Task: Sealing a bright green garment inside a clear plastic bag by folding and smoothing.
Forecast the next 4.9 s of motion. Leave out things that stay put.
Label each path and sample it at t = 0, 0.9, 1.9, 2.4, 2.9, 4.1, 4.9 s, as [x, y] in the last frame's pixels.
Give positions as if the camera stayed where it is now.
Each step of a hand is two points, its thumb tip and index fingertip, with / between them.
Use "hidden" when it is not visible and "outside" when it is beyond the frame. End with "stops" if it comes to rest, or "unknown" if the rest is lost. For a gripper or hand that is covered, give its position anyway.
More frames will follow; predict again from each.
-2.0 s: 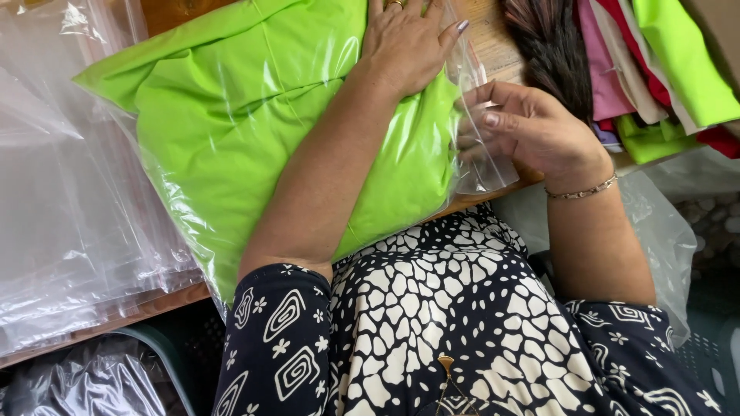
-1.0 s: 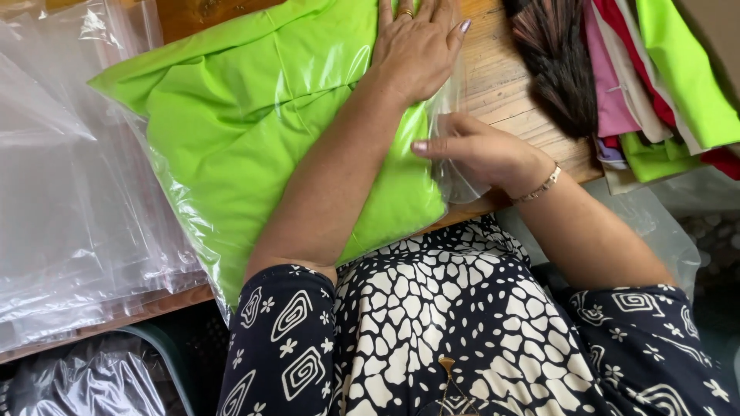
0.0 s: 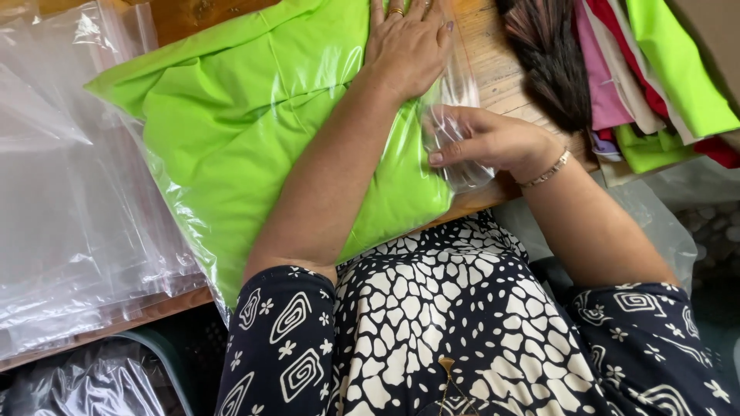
left hand: [450, 23]/outside [456, 37]/outside [444, 20]/outside [446, 17]/outside [440, 23]/[421, 8] [444, 24]/outside [446, 27]/outside
right hand: [434, 160]/[429, 147] [522, 165]/[530, 157] [521, 160]/[535, 159] [538, 155]/[536, 157] [534, 161]/[515, 146] stops

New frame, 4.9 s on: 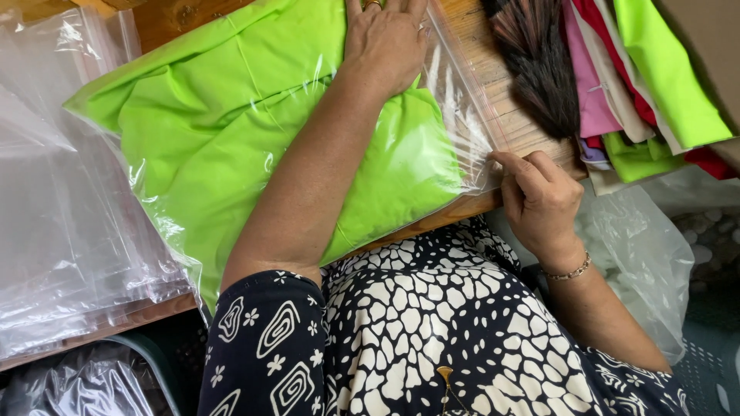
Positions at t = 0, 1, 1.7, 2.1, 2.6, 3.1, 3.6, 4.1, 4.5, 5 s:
left hand: [431, 31]/outside [425, 34]/[421, 7] [430, 36]/[419, 16] [429, 32]/[420, 7] [433, 29]/outside [434, 28]/[417, 0] [429, 28]/outside [419, 29]/outside [421, 23]/outside [429, 21]/outside
right hand: [517, 170]/[496, 153] [517, 168]/[493, 153] [474, 97]/[456, 56] [467, 77]/[444, 39] [467, 53]/[433, 15] [471, 60]/[441, 14] [460, 55]/[437, 19] [453, 24]/[442, 18] [452, 35]/[437, 11] [477, 101]/[452, 65]

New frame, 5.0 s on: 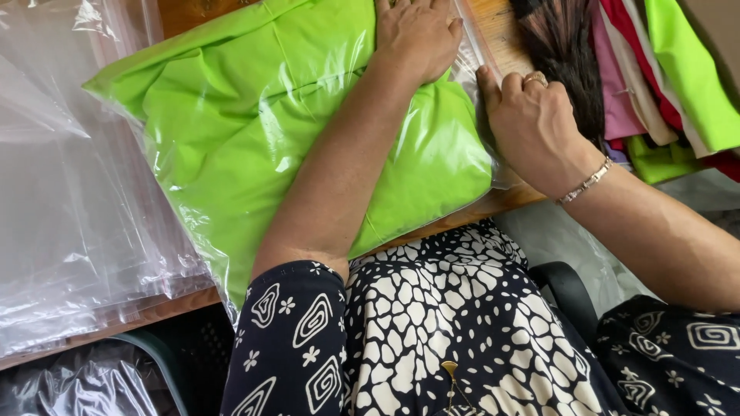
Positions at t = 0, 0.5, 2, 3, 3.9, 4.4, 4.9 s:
left hand: [463, 19]/outside [460, 26]/[449, 13] [472, 22]/[445, 39] [467, 24]/[446, 11] [470, 11]/[448, 4] [467, 24]/[446, 17] [467, 20]/outside
right hand: [509, 100]/[485, 63] [554, 179]/[515, 135] [528, 110]/[509, 129] [497, 74]/[501, 87] [495, 63]/[504, 82] [480, 49]/[490, 66] [487, 53]/[486, 62]

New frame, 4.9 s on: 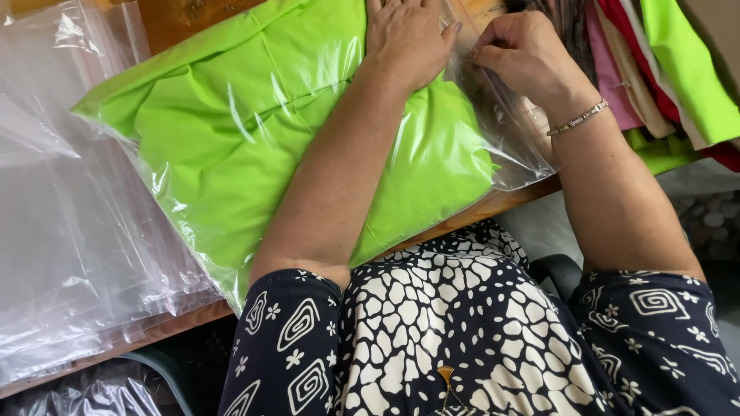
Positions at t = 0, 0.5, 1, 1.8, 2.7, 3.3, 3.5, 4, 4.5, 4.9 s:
right hand: [480, 58]/[479, 67] [475, 51]/[475, 57] [472, 45]/[471, 57] [468, 40]/[476, 54] [458, 15]/[463, 28] [462, 5]/[458, 10] [458, 3]/[455, 11] outside/[454, 4] outside/[461, 9] outside/[461, 6]

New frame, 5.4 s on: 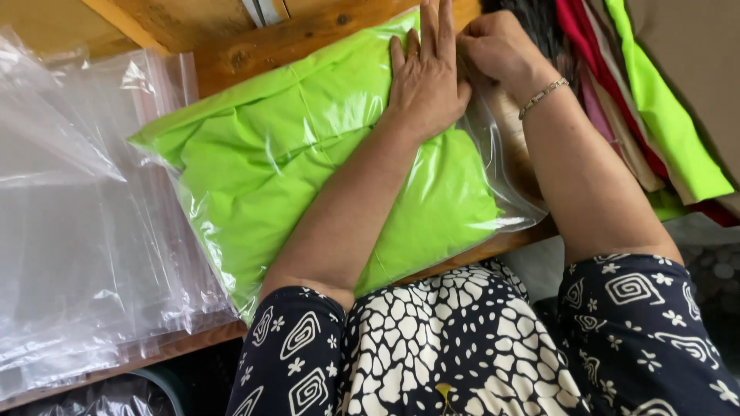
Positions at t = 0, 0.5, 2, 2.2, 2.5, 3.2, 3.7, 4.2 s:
right hand: [463, 43]/[467, 57] [458, 40]/[465, 48] [441, 32]/[448, 45] [433, 38]/[438, 46] [430, 34]/[436, 45] [478, 95]/[516, 124] [497, 156]/[505, 176] [489, 147]/[490, 158]

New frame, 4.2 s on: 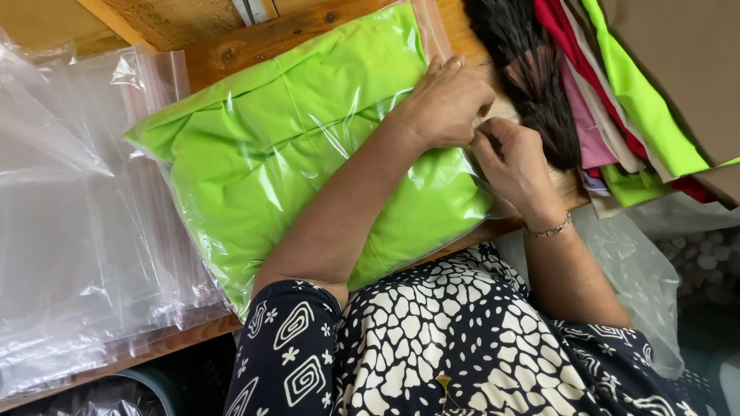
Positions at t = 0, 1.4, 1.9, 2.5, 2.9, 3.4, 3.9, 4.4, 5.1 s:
left hand: [474, 129]/[482, 121] [482, 134]/[472, 127] [479, 121]/[470, 123] [465, 110]/[463, 119] [456, 108]/[462, 113] [452, 105]/[459, 115] [458, 98]/[460, 97] [447, 87]/[459, 92] [458, 83]/[459, 72]
right hand: [477, 136]/[478, 147] [532, 190]/[543, 218] [487, 140]/[491, 136] [480, 131]/[479, 126] [482, 123]/[478, 121] [473, 119]/[475, 119] [469, 118]/[479, 120] [474, 105]/[481, 105] [468, 96]/[485, 108]

